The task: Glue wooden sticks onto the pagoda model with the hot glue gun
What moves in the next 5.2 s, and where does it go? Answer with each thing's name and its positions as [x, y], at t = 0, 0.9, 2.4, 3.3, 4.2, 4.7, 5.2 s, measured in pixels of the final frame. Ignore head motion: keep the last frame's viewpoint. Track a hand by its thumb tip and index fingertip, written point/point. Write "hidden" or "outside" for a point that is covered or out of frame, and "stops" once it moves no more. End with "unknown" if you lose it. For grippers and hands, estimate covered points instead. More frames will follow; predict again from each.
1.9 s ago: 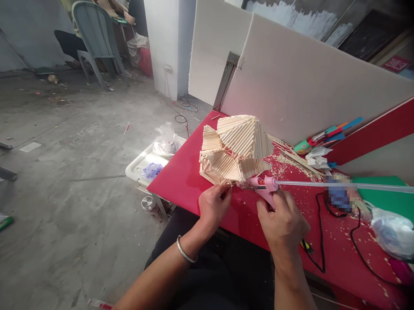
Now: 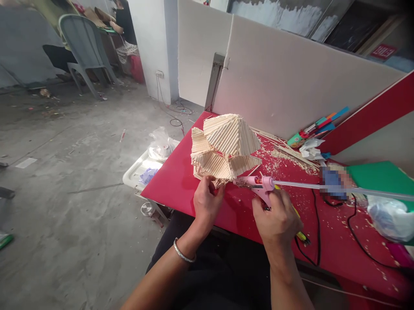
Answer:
wooden stick pagoda model: [226, 149] [224, 148] [224, 148] [223, 148] [222, 148] [221, 148] [215, 147]
pink hot glue gun: [260, 184] [254, 185] [253, 184] [255, 186] [254, 184] [255, 188] [254, 191]
right hand: [263, 195]/[265, 190] [255, 194]/[262, 186] [252, 193]/[258, 188] [253, 196]/[261, 190] [256, 194]/[258, 188] [254, 197]/[261, 191] [253, 199]/[260, 194]

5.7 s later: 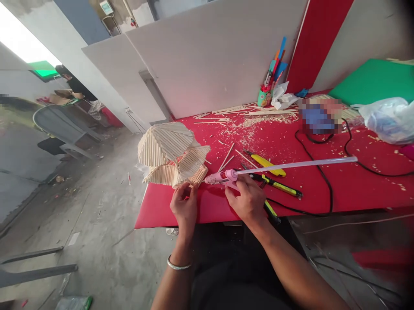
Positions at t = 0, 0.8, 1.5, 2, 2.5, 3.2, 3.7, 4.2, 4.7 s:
pink hot glue gun: [225, 179] [222, 178] [223, 178] [230, 172] stops
right hand: [230, 185]/[231, 177] [230, 185]/[229, 178] [230, 185]/[229, 178] [231, 179]/[236, 171] stops

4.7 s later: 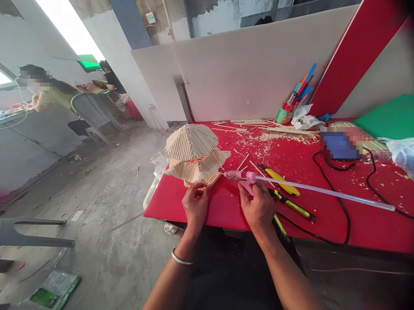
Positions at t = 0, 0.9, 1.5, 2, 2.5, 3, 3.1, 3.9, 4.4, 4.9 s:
pink hot glue gun: [243, 178] [243, 178] [244, 177] [244, 178] [244, 178] [244, 177] [244, 177] [245, 180] [247, 180] [252, 181]
left hand: [208, 186]/[206, 186] [208, 186]/[206, 186] [208, 186]/[206, 186] [208, 186]/[206, 186] [208, 186]/[206, 186] [208, 186]/[206, 186] [208, 186]/[206, 186] [184, 186]/[182, 183] [195, 190]/[192, 186] [194, 191]/[190, 188]

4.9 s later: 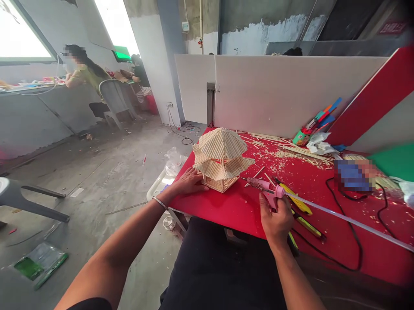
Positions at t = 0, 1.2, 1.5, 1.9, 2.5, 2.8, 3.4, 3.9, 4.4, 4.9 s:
wooden stick pagoda model: [222, 158] [222, 146] [223, 146] [230, 150] [231, 156] [231, 159] stops
pink hot glue gun: [268, 189] [284, 185] [285, 183] [319, 164] [295, 153] [293, 155] [291, 155] [288, 157] [305, 158] [291, 161]
left hand: [209, 189]/[204, 186] [215, 168]/[212, 167] [217, 167]/[213, 167] [225, 179]/[225, 174] [226, 187]/[229, 182] [226, 190]/[229, 185] stops
right hand: [260, 195]/[269, 196] [274, 191]/[282, 190] [276, 188]/[283, 188] [299, 174]/[316, 175] [299, 169]/[308, 156] [298, 169]/[305, 156] [298, 170]/[302, 160] [297, 170]/[301, 159] [306, 170]/[320, 160] [291, 173]/[301, 160]

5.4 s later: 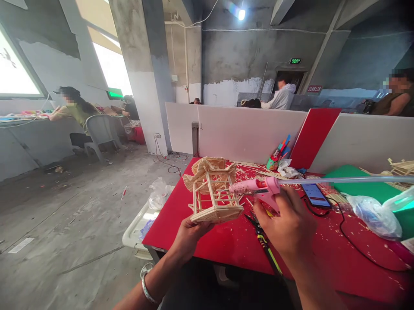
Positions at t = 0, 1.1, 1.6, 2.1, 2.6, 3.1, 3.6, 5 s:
right hand: [261, 198]/[267, 185] [271, 201]/[273, 194] [271, 202]/[271, 195] [269, 201]/[273, 194] [266, 201]/[270, 194] [263, 202]/[268, 193] [268, 203]/[271, 195] [255, 198]/[264, 196]

